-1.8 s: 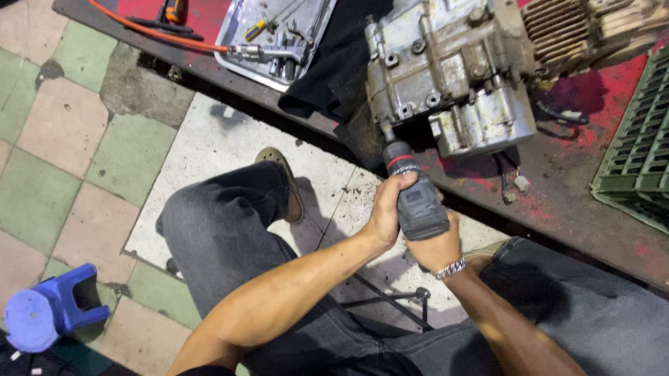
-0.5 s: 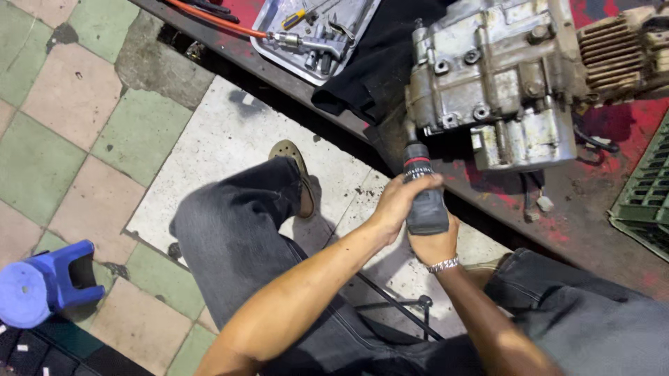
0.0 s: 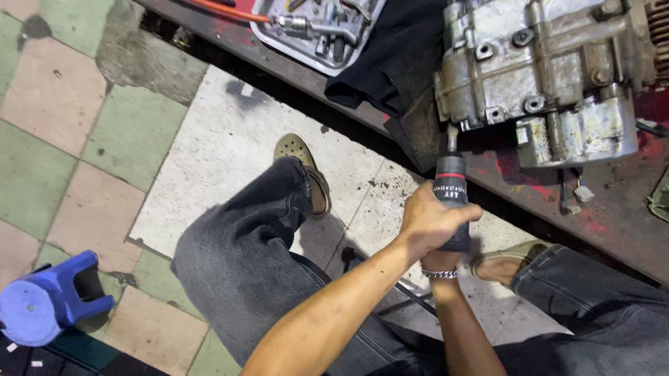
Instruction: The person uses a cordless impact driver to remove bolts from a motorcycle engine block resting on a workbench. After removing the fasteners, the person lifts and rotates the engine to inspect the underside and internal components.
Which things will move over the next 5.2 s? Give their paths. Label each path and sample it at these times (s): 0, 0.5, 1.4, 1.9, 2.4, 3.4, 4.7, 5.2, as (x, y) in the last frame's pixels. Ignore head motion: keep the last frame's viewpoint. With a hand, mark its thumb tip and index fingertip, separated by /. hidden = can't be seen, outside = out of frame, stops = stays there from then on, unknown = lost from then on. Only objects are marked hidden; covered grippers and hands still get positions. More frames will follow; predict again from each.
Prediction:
black cordless drill with red ring: (452, 206) (453, 199) (458, 200) (457, 197) (452, 195) (454, 191) (453, 181) (451, 181)
left hand: (472, 211)/(448, 204) (476, 204)/(447, 192) (481, 203)/(450, 192) (483, 201)/(450, 189) (479, 196)/(447, 185) (481, 190)/(448, 181) (476, 182)/(443, 177) (475, 182)/(443, 173)
right hand: (452, 212)/(439, 202) (461, 208)/(445, 197) (469, 209)/(450, 197) (469, 206)/(450, 196) (460, 206)/(447, 195) (457, 203)/(448, 193) (460, 195)/(449, 179) (450, 195)/(443, 181)

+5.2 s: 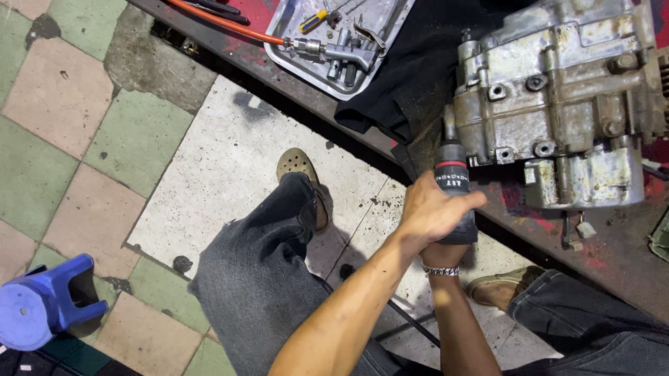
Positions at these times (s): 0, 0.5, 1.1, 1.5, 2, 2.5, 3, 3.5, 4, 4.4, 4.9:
black cordless drill with red ring: (455, 196) (441, 184) (590, 268) (604, 276) (656, 255) outside (659, 263) (620, 226) (592, 207) (599, 200) (599, 189)
motorcycle engine block: (582, 111) (582, 111) (582, 111) (582, 111) (582, 111) (625, 41) (591, 29) (575, 42) stops
left hand: (481, 202)/(448, 190) (477, 190)/(442, 173) (611, 300)/(571, 241) (556, 328)/(542, 256) (508, 158)/(484, 158) (526, 119)/(519, 105) (485, 112)/(486, 113) (631, 223)/(596, 224) (643, 205)/(627, 198) (646, 182)/(627, 191) (629, 167)/(619, 180)
right hand: (452, 209)/(446, 194) (416, 210)/(431, 198) (540, 277)/(554, 261) (548, 279)/(560, 275) (600, 255)/(620, 248) (616, 253)/(642, 247) (599, 273)/(617, 260) (563, 245)/(563, 238) (536, 224)/(547, 202) (553, 221)/(560, 199) (556, 214)/(564, 193)

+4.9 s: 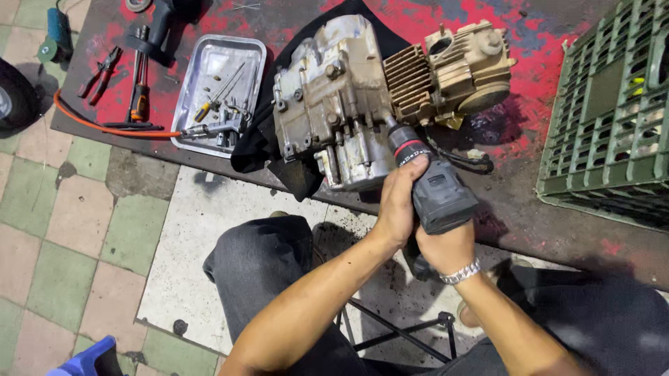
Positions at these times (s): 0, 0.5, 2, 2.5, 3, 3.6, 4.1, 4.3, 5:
black cordless drill with red ring: (433, 186) (444, 178) (409, 181) (413, 185) (411, 165) (401, 173) (402, 174) (400, 173) (404, 166)
left hand: (420, 165)/(434, 176) (423, 150)/(448, 159) (426, 178)/(418, 178) (425, 183)/(419, 189) (426, 157)/(416, 170) (433, 170)/(424, 179) (446, 165)/(432, 177) (443, 162)/(430, 174) (439, 156)/(427, 167)
right hand: (426, 215)/(423, 196) (436, 202)/(430, 183) (431, 224)/(428, 174) (425, 221)/(428, 178) (422, 197)/(421, 173) (408, 211)/(406, 185) (414, 209)/(406, 183) (414, 204)/(405, 175) (409, 195)/(404, 165)

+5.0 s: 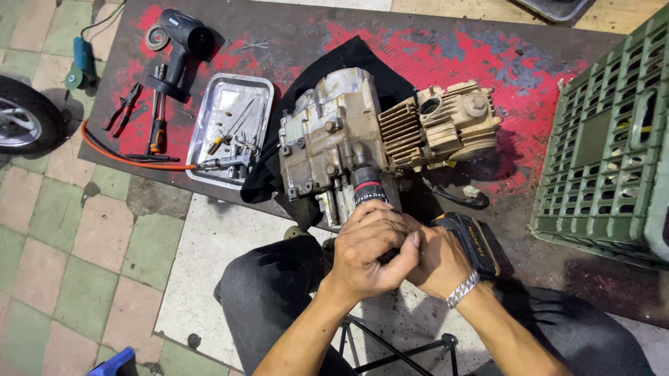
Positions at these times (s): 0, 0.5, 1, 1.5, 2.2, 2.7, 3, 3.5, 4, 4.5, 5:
black cordless drill with red ring: (389, 228) (393, 225) (397, 225) (394, 211) (392, 187) (389, 184) (387, 201) (390, 211) (397, 211) (339, 243) (374, 230)
left hand: (416, 233)/(405, 244) (422, 235)/(411, 245) (424, 232)/(412, 241) (416, 220)/(404, 225) (418, 190)/(402, 196) (423, 191)/(407, 197) (417, 214)/(402, 221) (422, 221)/(408, 226) (426, 223)/(411, 230) (365, 240)/(357, 250) (394, 246)/(388, 258)
right hand: (398, 248)/(393, 216) (406, 248)/(406, 227) (412, 246)/(414, 234) (408, 234)/(411, 229) (404, 217)/(408, 212) (401, 216)/(405, 208) (400, 227)/(407, 223) (402, 238)/(410, 231) (413, 239)/(421, 238) (360, 267)/(365, 258) (393, 253)/(394, 237)

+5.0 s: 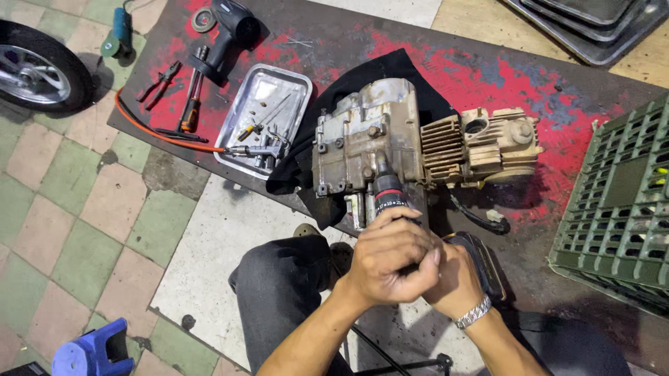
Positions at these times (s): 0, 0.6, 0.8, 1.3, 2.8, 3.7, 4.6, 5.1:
black cordless drill with red ring: (407, 238) (402, 235) (404, 249) (415, 249) (386, 222) (425, 256) (427, 245) (432, 250)
left hand: (436, 254)/(429, 264) (416, 243)/(409, 255) (429, 263)/(420, 273) (451, 265)/(436, 274) (413, 230)/(403, 238) (456, 274)/(447, 283) (457, 261)/(447, 267) (465, 269)/(452, 275)
right hand: (416, 265)/(418, 250) (414, 259)/(414, 243) (414, 272)/(415, 248) (424, 282)/(434, 281) (406, 250)/(408, 244) (430, 284)/(434, 273) (429, 266)/(432, 256) (436, 275)/(439, 265)

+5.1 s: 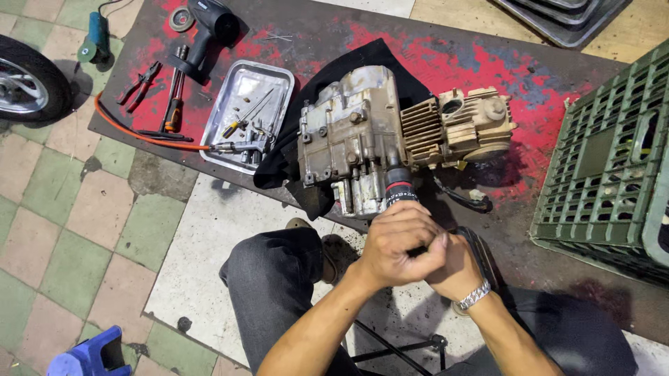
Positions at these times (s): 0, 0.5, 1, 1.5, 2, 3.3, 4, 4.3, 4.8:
black cordless drill with red ring: (413, 229) (419, 243) (404, 246) (387, 245) (386, 247) (404, 214) (400, 197) (402, 201) (395, 196)
left hand: (441, 240)/(430, 246) (449, 254)/(439, 263) (427, 261)/(418, 270) (386, 255)/(382, 236) (371, 258)/(364, 226) (410, 214)/(413, 206) (403, 193)/(409, 187) (401, 195)/(406, 190) (395, 185)/(401, 180)
right hand: (420, 254)/(423, 245) (425, 263)/(425, 250) (407, 266)/(411, 244) (406, 265)/(409, 230) (406, 270)/(404, 224) (407, 241)/(409, 213) (402, 227)/(409, 200) (405, 231)/(410, 201) (404, 227)/(409, 195)

